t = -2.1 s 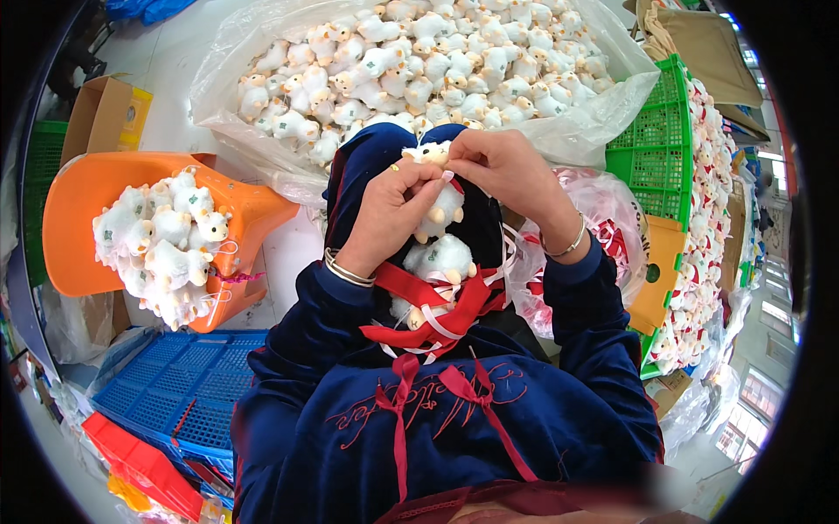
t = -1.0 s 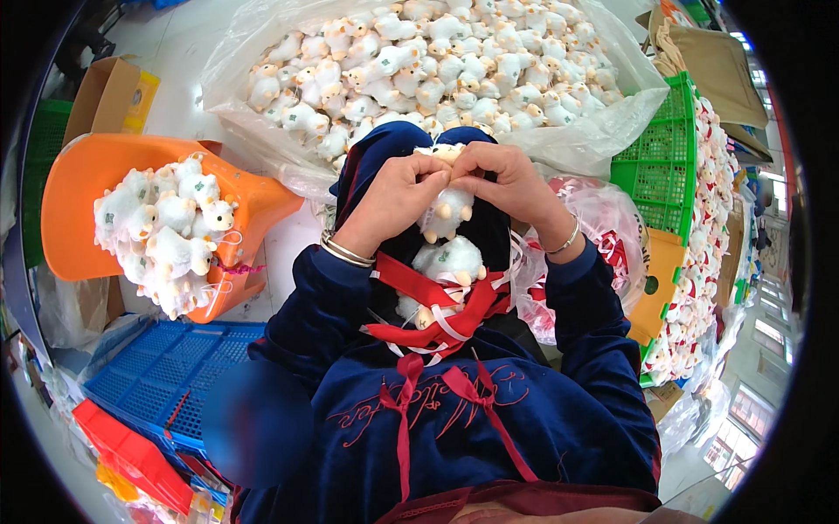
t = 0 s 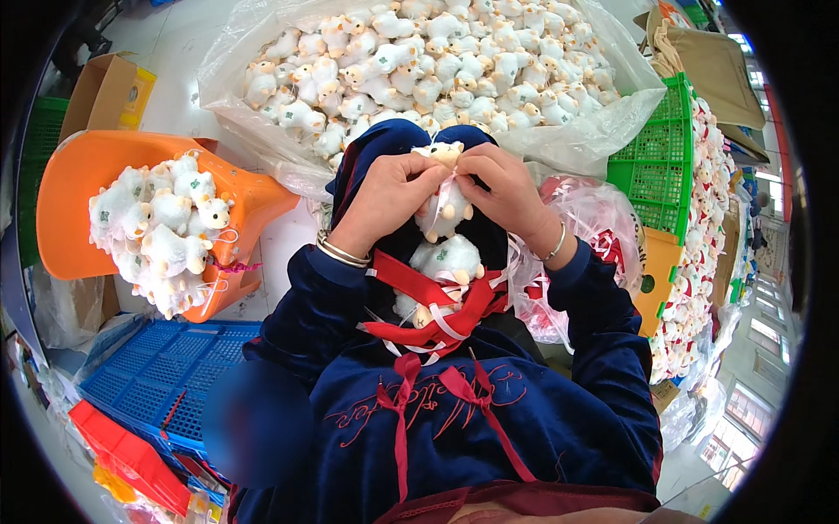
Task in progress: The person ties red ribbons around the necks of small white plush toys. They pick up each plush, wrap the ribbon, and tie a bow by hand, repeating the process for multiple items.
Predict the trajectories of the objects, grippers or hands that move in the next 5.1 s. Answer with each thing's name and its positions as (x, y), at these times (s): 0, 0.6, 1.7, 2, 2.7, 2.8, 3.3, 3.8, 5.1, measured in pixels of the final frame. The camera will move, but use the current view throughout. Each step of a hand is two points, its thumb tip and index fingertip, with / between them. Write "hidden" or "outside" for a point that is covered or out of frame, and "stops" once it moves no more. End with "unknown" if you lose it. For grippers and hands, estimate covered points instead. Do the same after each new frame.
red neck ribbon with pale pink ties: (450, 177) (449, 180) (451, 178) (449, 177) (451, 181) (453, 180) (450, 181) (446, 183) (443, 201)
left hand: (445, 175)/(447, 179) (443, 180)/(444, 178) (430, 185)/(425, 179) (437, 176)/(424, 184) (433, 167)/(429, 177) (437, 173)/(428, 177) (442, 185)/(435, 175) (435, 181)/(429, 183) (428, 200)/(424, 201)
right hand: (460, 178)/(463, 171) (453, 186)/(458, 177) (474, 178)/(473, 169) (491, 168)/(485, 158) (483, 173)/(471, 174) (469, 177)/(461, 175) (458, 174)/(458, 185) (464, 169)/(458, 178) (453, 200)/(455, 205)

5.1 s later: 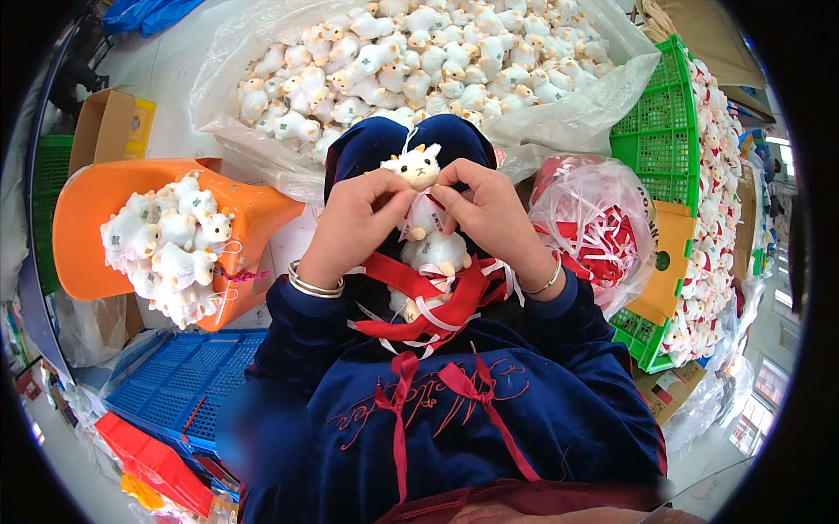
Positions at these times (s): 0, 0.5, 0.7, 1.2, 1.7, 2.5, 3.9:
left hand: (409, 194)/(407, 195) (407, 188)/(410, 194) (400, 187)/(407, 195) (411, 193)/(412, 196) (410, 190)/(409, 194) (424, 189)/(417, 188) (423, 197)/(411, 169)
right hand: (435, 191)/(439, 196) (434, 187)/(440, 192) (435, 190)/(441, 195) (440, 194)/(452, 210) (435, 206)/(443, 228) (447, 201)/(459, 198) (441, 182)/(440, 191)

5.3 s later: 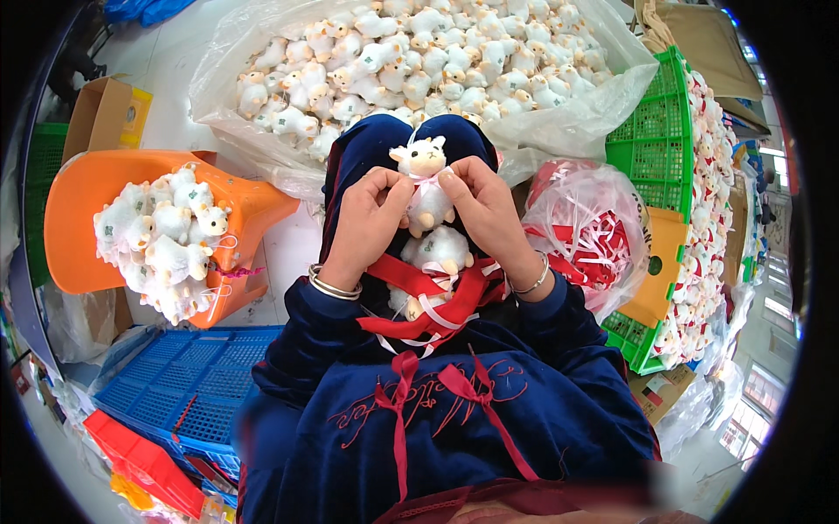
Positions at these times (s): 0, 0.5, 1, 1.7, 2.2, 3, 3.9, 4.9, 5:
left hand: (411, 187)/(409, 187) (411, 181)/(406, 176) (430, 187)/(417, 189) (442, 191)/(422, 188) (442, 190)/(420, 189) (427, 187)/(419, 181) (407, 173)/(418, 170) (426, 184)/(424, 179) (424, 181)/(424, 178)
right hand: (442, 177)/(444, 183) (435, 189)/(440, 191) (447, 188)/(452, 183) (452, 188)/(454, 181) (452, 187)/(452, 186) (446, 207)/(447, 199) (450, 207)/(457, 212) stops

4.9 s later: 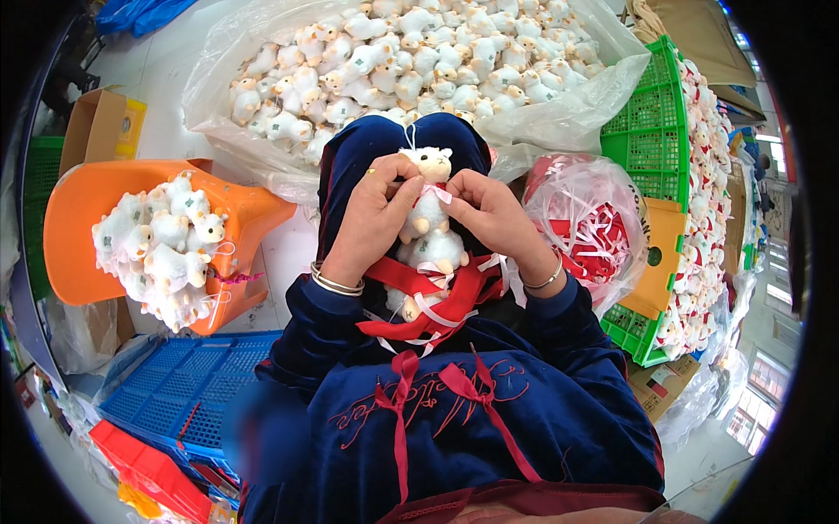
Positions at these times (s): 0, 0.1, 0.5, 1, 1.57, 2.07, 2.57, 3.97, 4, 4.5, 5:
left hand: (419, 183)/(417, 179) (417, 180)/(417, 177) (414, 179)/(415, 183) (417, 176)/(422, 183) (412, 176)/(416, 183) (417, 174)/(408, 181) (413, 173)/(410, 177) (405, 180)/(413, 197) stops
right hand: (441, 202)/(448, 204) (444, 203)/(450, 208) (457, 207)/(463, 210) (453, 206)/(460, 207) (450, 195)/(452, 195) (444, 192)/(447, 191) (442, 193)/(447, 188) (445, 192)/(447, 191) (446, 192)/(448, 192) (447, 184)/(447, 192) (441, 191)/(441, 193)

